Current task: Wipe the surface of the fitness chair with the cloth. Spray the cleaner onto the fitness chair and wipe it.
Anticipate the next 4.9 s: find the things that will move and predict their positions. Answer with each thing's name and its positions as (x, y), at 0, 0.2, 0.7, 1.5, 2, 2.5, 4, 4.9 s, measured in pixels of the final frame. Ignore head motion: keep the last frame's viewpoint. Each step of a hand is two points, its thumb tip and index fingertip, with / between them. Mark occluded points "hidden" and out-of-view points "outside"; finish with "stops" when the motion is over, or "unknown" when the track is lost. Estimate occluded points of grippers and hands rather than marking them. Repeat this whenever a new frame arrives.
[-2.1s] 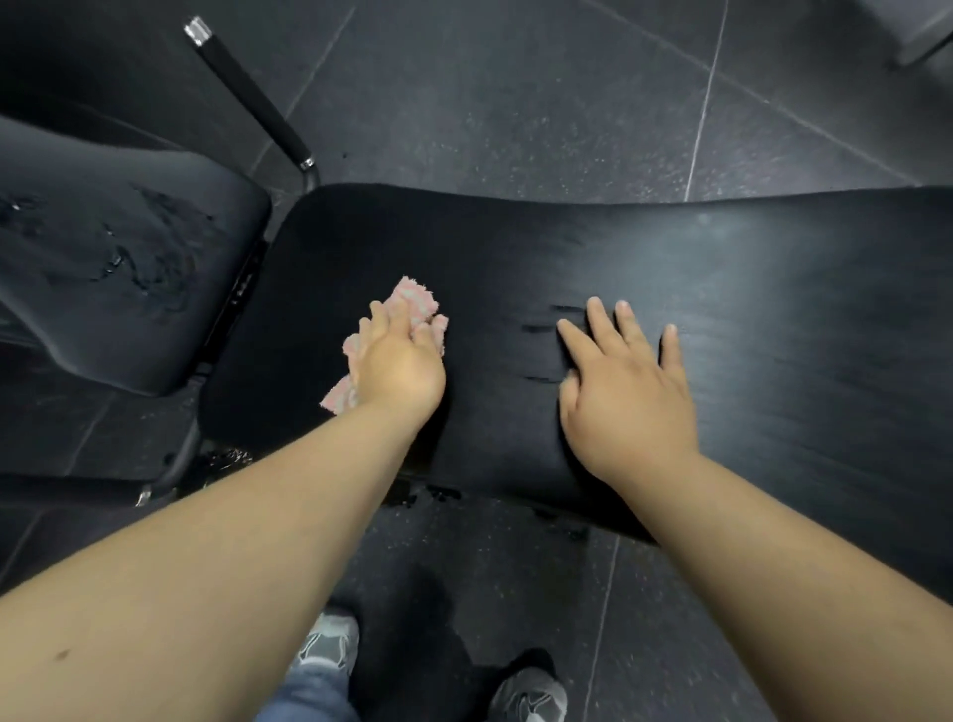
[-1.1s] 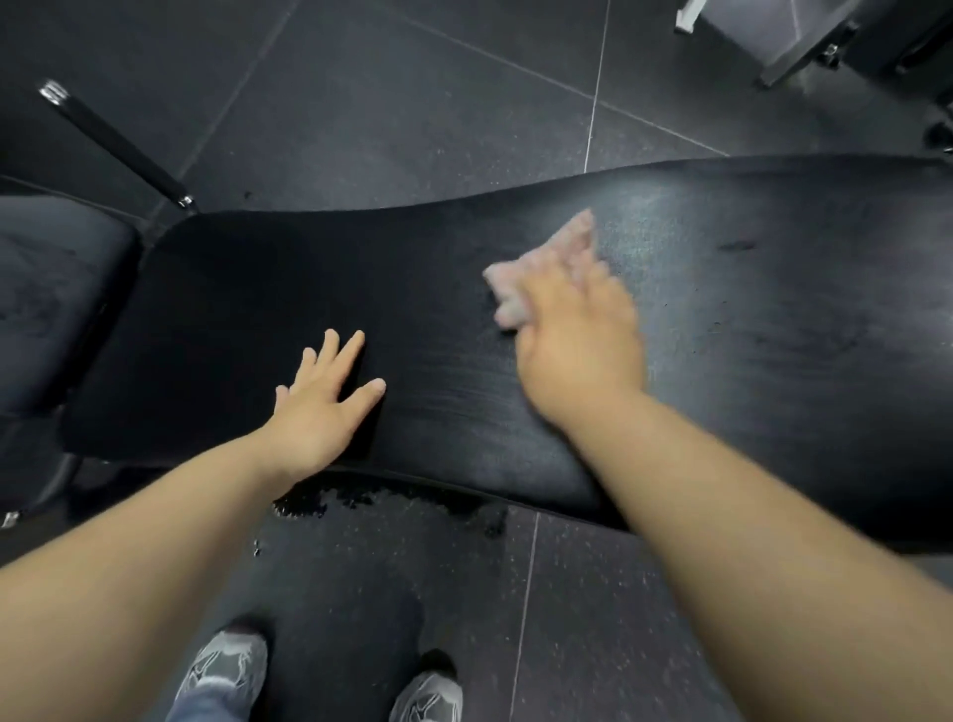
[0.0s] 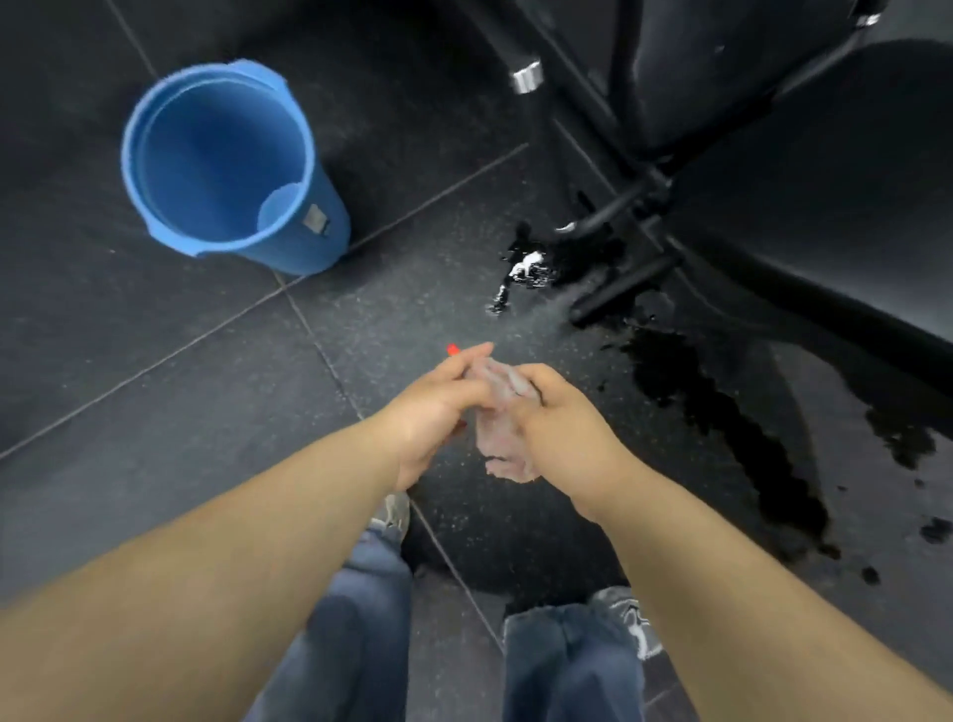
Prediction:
pink and white striped cloth: (503, 420) (397, 399) (398, 396) (621, 407) (631, 351) (725, 364) outside (852, 651)
green spray bottle with white and red nozzle: (453, 351) (453, 351) (453, 367) (636, 461) (666, 418) (782, 507) outside (773, 670)
left hand: (512, 406)/(509, 353) (402, 390)/(405, 386) (388, 392)/(397, 342) (602, 509)/(635, 458) (646, 328)/(634, 336) (763, 337)/(745, 351) outside (874, 665)/(876, 656)
right hand: (488, 379)/(485, 386) (416, 345)/(406, 369) (469, 375)/(465, 359) (609, 449)/(695, 393) (676, 370)/(688, 363) (809, 439)/(826, 442) outside (772, 663)/(794, 665)

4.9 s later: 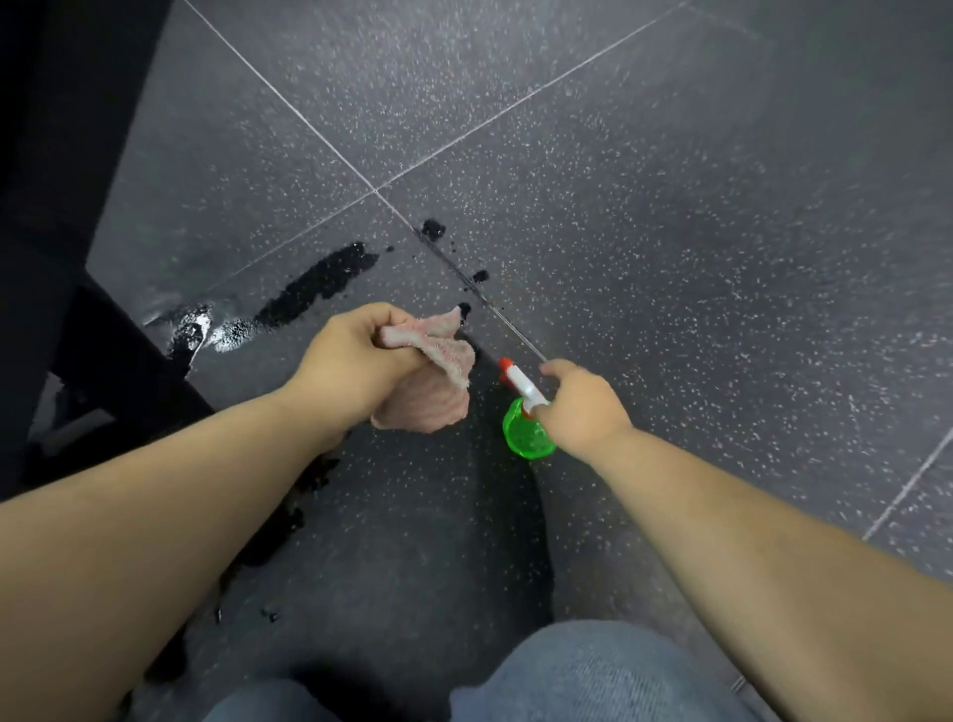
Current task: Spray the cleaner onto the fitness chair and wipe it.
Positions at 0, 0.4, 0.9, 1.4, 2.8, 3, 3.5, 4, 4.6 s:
pink and white striped cloth: (427, 372) (378, 133) outside outside hidden hidden hidden hidden outside
green spray bottle with white and red nozzle: (526, 417) (526, 396) stops
left hand: (437, 350)/(424, 348) (414, 7)/outside unknown
right hand: (536, 401)/(538, 371) (430, 133)/(419, 85) unknown

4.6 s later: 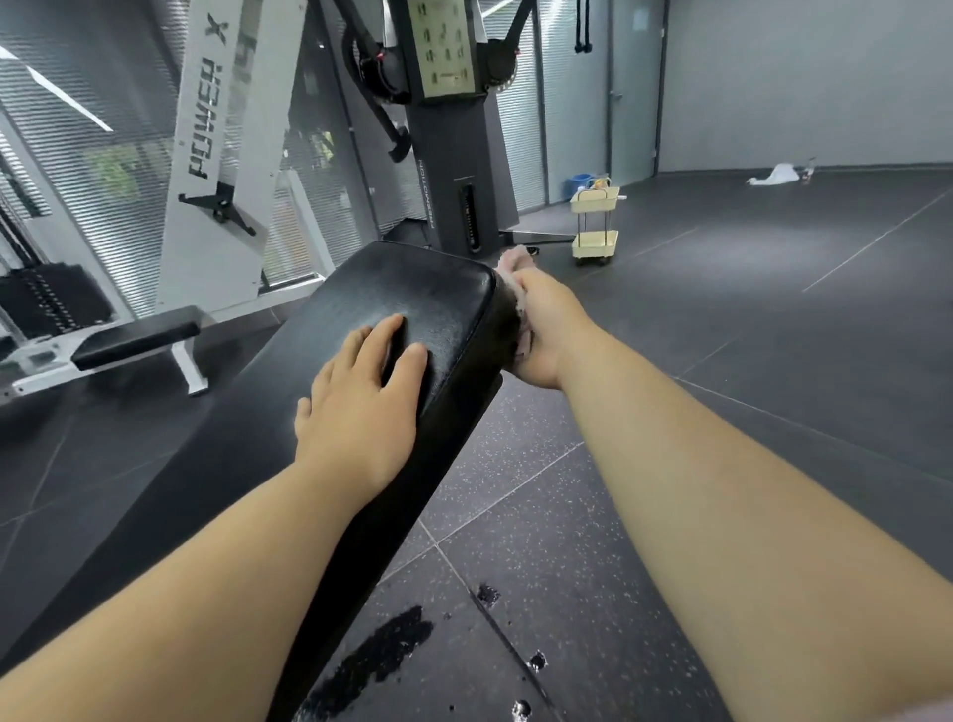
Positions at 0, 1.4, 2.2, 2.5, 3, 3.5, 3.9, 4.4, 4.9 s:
pink and white striped cloth: (515, 290) (467, 412) (475, 367) (415, 512) (419, 500) (455, 472) (497, 390) (498, 394) (499, 400)
left hand: (412, 340)/(402, 306) (381, 391)/(399, 339) (344, 432)/(369, 382) (339, 435)/(370, 385) (340, 434)/(373, 387) (337, 432)/(375, 388) (335, 430)/(373, 384) (337, 434)/(373, 387) (334, 448)/(366, 389)
right hand: (502, 285)/(492, 285) (436, 453)/(425, 467) (482, 350)/(488, 309) (395, 551)/(402, 497) (398, 529)/(415, 475) (444, 491)/(460, 414) (497, 404)/(505, 342) (479, 408)/(495, 356) (477, 456)/(481, 385)

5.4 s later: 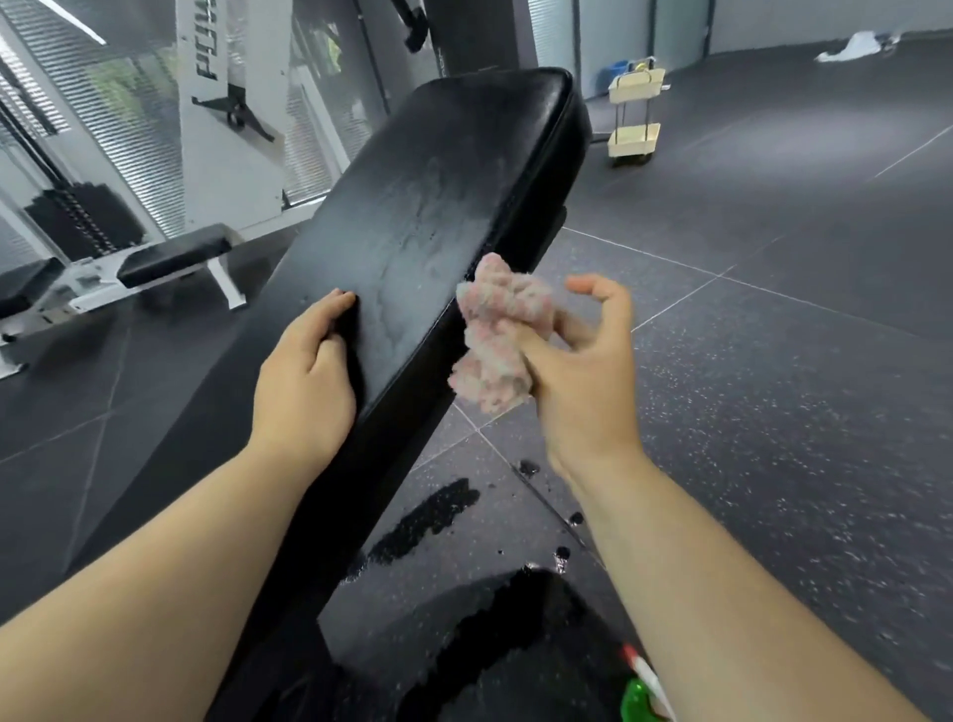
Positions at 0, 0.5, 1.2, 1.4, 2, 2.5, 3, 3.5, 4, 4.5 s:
pink and white striped cloth: (499, 330) (557, 212) (484, 306) (505, 312) (445, 397) (453, 397) (419, 471) (393, 499) (408, 483) (438, 373)
left hand: (326, 339)/(350, 290) (368, 313)/(360, 300) (368, 312)/(364, 298) (365, 311)/(362, 300) (365, 313)/(361, 297) (366, 314)/(367, 297) (365, 312)/(369, 297) (367, 316)/(370, 296) (332, 388)/(337, 335) (298, 437)/(315, 382)
right hand: (500, 332)/(546, 292) (553, 235)/(559, 194) (494, 325)/(491, 283) (502, 319)/(511, 282) (469, 414)/(435, 393) (483, 415)/(462, 374) (415, 434)/(400, 433) (405, 473)/(401, 419) (421, 477)/(400, 444) (422, 438)/(427, 360)

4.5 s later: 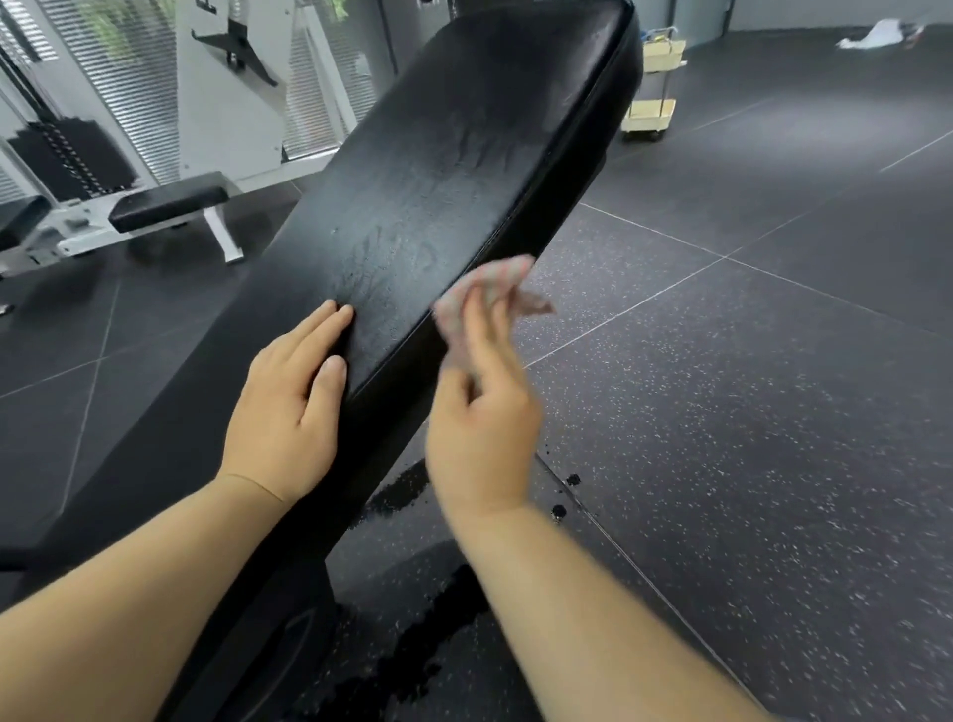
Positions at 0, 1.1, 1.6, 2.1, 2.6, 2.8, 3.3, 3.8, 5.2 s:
pink and white striped cloth: (479, 301) (345, 439) (382, 420) (417, 400) (421, 412) (345, 517) (341, 523) (271, 534) (374, 505)
left hand: (336, 356)/(349, 308) (307, 373)/(333, 324) (299, 384)/(316, 340) (290, 396)/(311, 349) (289, 394)/(309, 348) (289, 398)/(309, 348) (247, 459)/(258, 406) (217, 501)/(247, 447) (186, 548)/(210, 491)
right hand: (458, 365)/(470, 285) (352, 459)/(334, 427) (380, 450)/(361, 411) (425, 408)/(433, 359) (440, 381)/(432, 348) (357, 501)/(342, 464) (341, 532)/(346, 477) (275, 586)/(250, 533) (366, 506)/(395, 444)

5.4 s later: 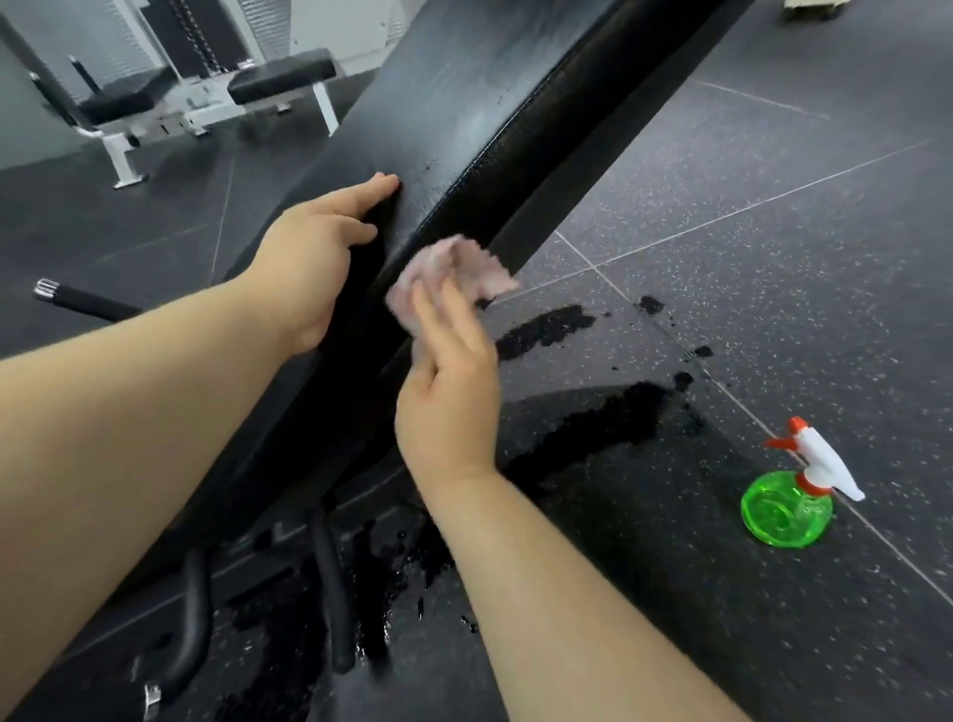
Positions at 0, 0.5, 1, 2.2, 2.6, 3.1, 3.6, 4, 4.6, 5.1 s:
pink and white striped cloth: (450, 280) (406, 295) (412, 283) (350, 459) (348, 440) (314, 422) (279, 404) (185, 554) (167, 570) (273, 476)
left hand: (371, 241)/(402, 181) (289, 346)/(319, 299) (276, 366)/(305, 314) (327, 481)/(333, 436) (330, 431)/(356, 412) (326, 441)/(340, 429) (329, 466)/(340, 440) (179, 544)/(196, 525) (204, 566)/(200, 547) (271, 488)/(278, 470)
right hand: (428, 354)/(415, 283) (388, 352)/(380, 294) (422, 319)/(422, 265) (369, 427)/(329, 421) (441, 354)/(407, 371) (394, 346)/(367, 376) (396, 349)/(369, 386) (312, 473)/(323, 488) (243, 403)/(246, 369) (244, 382)/(256, 371)

